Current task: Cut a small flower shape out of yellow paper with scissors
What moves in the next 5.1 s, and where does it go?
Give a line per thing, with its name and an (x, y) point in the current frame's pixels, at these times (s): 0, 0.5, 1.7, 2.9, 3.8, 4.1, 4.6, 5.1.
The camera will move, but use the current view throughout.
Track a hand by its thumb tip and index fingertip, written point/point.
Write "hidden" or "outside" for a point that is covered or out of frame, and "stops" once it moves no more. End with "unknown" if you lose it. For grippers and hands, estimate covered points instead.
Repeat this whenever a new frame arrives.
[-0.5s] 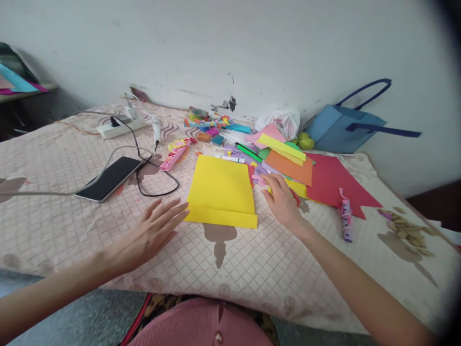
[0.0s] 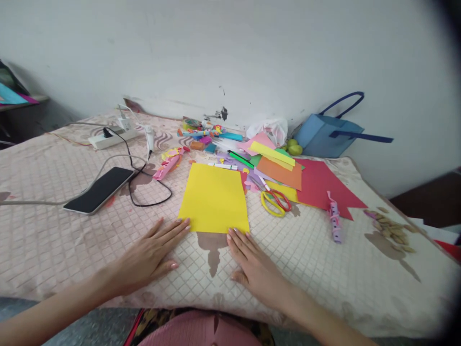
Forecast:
scissors with yellow and red handles: (272, 198) (272, 198) (289, 247) (285, 244) (284, 243) (284, 243) (285, 243) (281, 242)
left hand: (178, 264)/(192, 232) (168, 236)/(176, 211) (233, 221)/(236, 214) (235, 230)/(254, 236) (235, 229)/(252, 228) stops
right hand: (230, 274)/(226, 239) (278, 212)/(276, 203) (288, 255)/(286, 238) (287, 252)/(285, 238) (287, 250)/(284, 237) (286, 249)/(285, 238) (286, 248)/(287, 238) (280, 252)/(284, 238)

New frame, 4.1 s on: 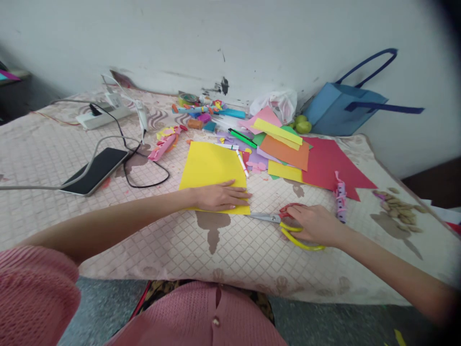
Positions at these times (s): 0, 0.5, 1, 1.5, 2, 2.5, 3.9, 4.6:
scissors with yellow and red handles: (285, 223) (286, 223) (282, 222) (282, 221) (279, 222) stops
left hand: (234, 209)/(253, 208) (234, 209)/(252, 207) (235, 208)/(251, 207) (234, 208)/(251, 207) (234, 209)/(251, 206) (229, 206)/(245, 203) (226, 205)/(241, 199) (157, 163)/(150, 167)
right hand: (287, 228)/(287, 218) (287, 228)/(288, 217) (280, 231)/(285, 218) (281, 229)/(284, 216) (279, 229)/(282, 218) (280, 228)/(282, 217) (277, 227)/(280, 217) (277, 228)/(278, 216)

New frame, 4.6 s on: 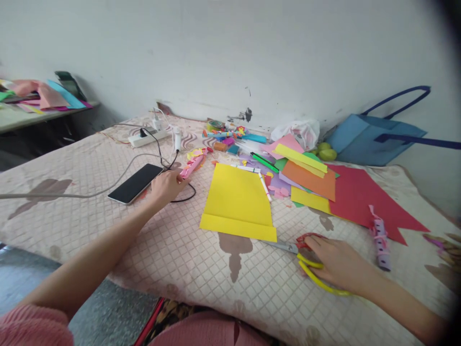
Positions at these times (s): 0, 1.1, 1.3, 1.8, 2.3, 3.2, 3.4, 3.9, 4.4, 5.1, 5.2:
left hand: (188, 180)/(181, 183) (170, 180)/(166, 181) (173, 186)/(170, 185) (176, 171)/(176, 177) (171, 177)/(170, 184) (241, 232)/(261, 236) (241, 233)/(262, 235) (248, 232)/(267, 233) (249, 232)/(268, 234) unknown

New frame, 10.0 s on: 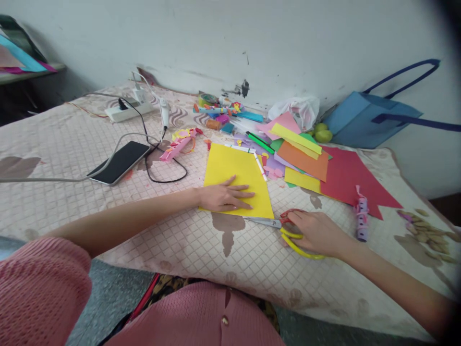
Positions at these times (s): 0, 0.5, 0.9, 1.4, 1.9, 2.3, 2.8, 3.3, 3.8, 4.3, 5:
scissors with yellow and red handles: (285, 230) (286, 231) (283, 230) (279, 228) (282, 231) (285, 235) (286, 235) (289, 237) (291, 241) (291, 241) (288, 237)
right hand: (285, 236)/(289, 225) (286, 236)/(289, 225) (282, 237)/(285, 225) (278, 236)/(282, 223) (281, 239)/(285, 227) (285, 242)/(288, 230) (286, 243)/(290, 230) (289, 245)/(292, 230) (292, 246)/(295, 234) (292, 247)/(295, 235) (288, 243)/(293, 231)

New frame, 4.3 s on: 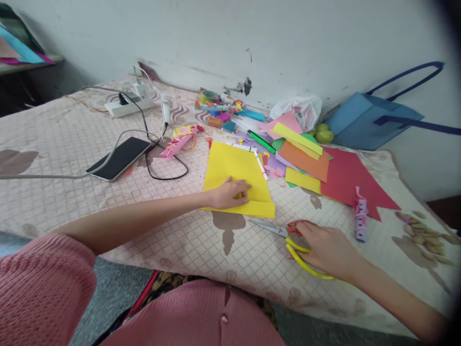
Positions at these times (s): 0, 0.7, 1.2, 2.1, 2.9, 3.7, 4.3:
scissors with yellow and red handles: (291, 240) (288, 236) (278, 230) (273, 227) (269, 226) (267, 226) (264, 224)
left hand: (248, 203)/(244, 204) (247, 199)/(246, 201) (229, 206)/(246, 207) (229, 206)/(245, 205) (228, 206)/(245, 205) (227, 204)/(243, 203) (218, 201)/(235, 200)
right hand: (292, 246)/(295, 234) (288, 242)/(293, 230) (277, 236)/(280, 223) (272, 234)/(277, 221) (267, 235)/(273, 221) (264, 237)/(271, 220) (261, 234)/(268, 219)

